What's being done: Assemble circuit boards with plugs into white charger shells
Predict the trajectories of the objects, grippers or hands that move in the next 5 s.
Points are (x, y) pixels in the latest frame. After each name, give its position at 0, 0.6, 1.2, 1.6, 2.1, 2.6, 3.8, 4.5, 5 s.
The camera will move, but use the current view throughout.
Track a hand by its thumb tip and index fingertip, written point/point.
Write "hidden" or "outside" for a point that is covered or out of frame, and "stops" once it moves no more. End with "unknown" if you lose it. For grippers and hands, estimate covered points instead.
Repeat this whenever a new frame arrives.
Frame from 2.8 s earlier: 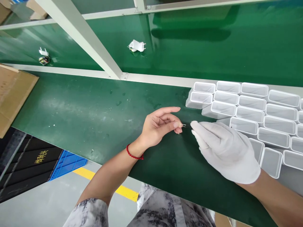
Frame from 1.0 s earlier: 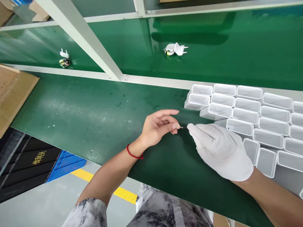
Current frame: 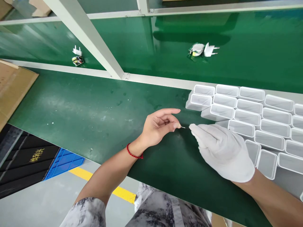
black tweezers: (186, 128) (191, 121) (192, 120) (200, 131) stops
white charger shell: (220, 113) (220, 113) (220, 113) (220, 113) (220, 113) (220, 113) (164, 120) (165, 122) (170, 132)
left hand: (181, 124)/(182, 111) (180, 126)/(183, 116) (182, 130)/(191, 125) (183, 129)/(187, 123) (198, 144)/(207, 130) (215, 129)/(220, 117) (167, 129)/(168, 114) (165, 132)/(168, 120) (175, 150)/(178, 116)
right hand: (206, 130)/(190, 127) (197, 124)/(193, 121) (196, 128)/(194, 136) (196, 143)/(202, 151) (252, 147)/(236, 150) (254, 157)/(230, 156) (179, 89)/(185, 100) unknown

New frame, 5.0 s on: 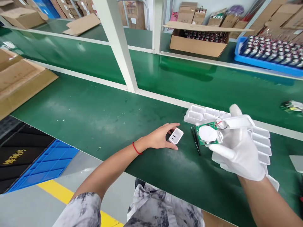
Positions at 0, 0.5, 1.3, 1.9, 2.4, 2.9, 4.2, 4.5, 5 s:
white charger shell: (175, 136) (183, 137) (183, 139) (181, 140) (181, 140) (181, 140) (189, 139) (186, 139) (187, 139)
circuit board with white plug: (209, 134) (207, 141) (192, 136) (190, 137) (189, 137) (188, 136) (194, 138) (190, 133) (190, 132)
left hand: (178, 152)/(181, 125) (194, 153)/(188, 129) (193, 147)/(190, 129) (191, 147)/(190, 129) (190, 147)/(191, 129) (190, 147)/(191, 129) (185, 137)/(192, 128) (184, 131)/(188, 127) (184, 131)/(185, 126)
right hand: (206, 141)/(224, 115) (194, 150)/(214, 115) (190, 146)/(206, 120) (191, 145)/(198, 131) (190, 144)/(196, 130) (190, 144)/(198, 123) (193, 137)/(182, 138) (189, 134)/(180, 135) (187, 133)/(183, 139)

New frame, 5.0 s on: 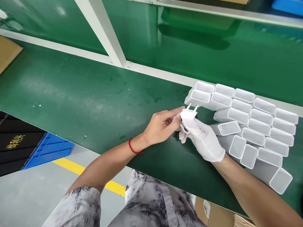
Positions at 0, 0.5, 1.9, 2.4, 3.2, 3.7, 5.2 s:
white charger shell: (184, 127) (183, 129) (189, 122) (190, 121) (192, 146) (213, 140) (184, 128)
circuit board with white plug: (189, 121) (190, 124) (180, 106) (205, 104) (206, 152) (236, 146) (198, 123)
left hand: (181, 117)/(184, 109) (183, 120)/(186, 112) (193, 140)/(189, 109) (189, 143)/(190, 109) (174, 106)/(178, 116) (176, 109)/(168, 124) (183, 138)/(188, 124)
right hand: (185, 120)/(180, 127) (184, 122)/(181, 128) (192, 115)/(184, 107) (195, 123)/(194, 111) (194, 153)/(194, 148) (214, 139)/(209, 127) (188, 135)/(193, 129)

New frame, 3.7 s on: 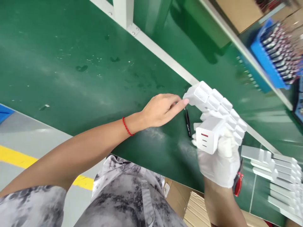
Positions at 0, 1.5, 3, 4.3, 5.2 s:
white charger shell: (209, 135) (188, 120) (255, 86) (255, 86) hidden
circuit board with white plug: (227, 142) (203, 118) (274, 76) (274, 76) hidden
white charger shell: (195, 96) (195, 96) (195, 96) (184, 113) (182, 117)
left hand: (189, 99)/(173, 113) (188, 129)/(194, 117) (174, 115)/(177, 117) (183, 120)/(197, 104) (179, 127)/(189, 105)
right hand: (223, 133)/(214, 122) (189, 127)/(195, 123) (188, 127)/(188, 121) (184, 120)/(204, 95) (182, 118)/(198, 95)

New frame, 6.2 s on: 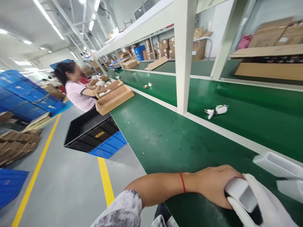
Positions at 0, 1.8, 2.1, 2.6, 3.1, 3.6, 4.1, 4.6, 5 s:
white charger shell: (241, 194) (239, 186) (239, 192) (239, 188) (240, 190) (239, 190) (238, 190) (238, 188) (235, 194)
circuit board with white plug: (220, 110) (281, 172) outside (280, 205) (266, 206) (254, 199) (252, 199) (245, 184) (244, 190)
left hand: (239, 206)/(245, 180) (255, 218)/(239, 175) (256, 225)/(245, 181) (257, 221)/(249, 180) (257, 221)/(251, 181) (256, 217)/(252, 182) (256, 216)/(253, 183) (257, 216)/(239, 172) (253, 218)/(263, 184)
right hand: (233, 190)/(243, 167) (288, 168)/(275, 162) outside outside/(288, 188) (269, 216)/(267, 188) (256, 209)/(254, 188) (254, 210)/(249, 186) (268, 209)/(267, 194) (242, 197)/(237, 178)

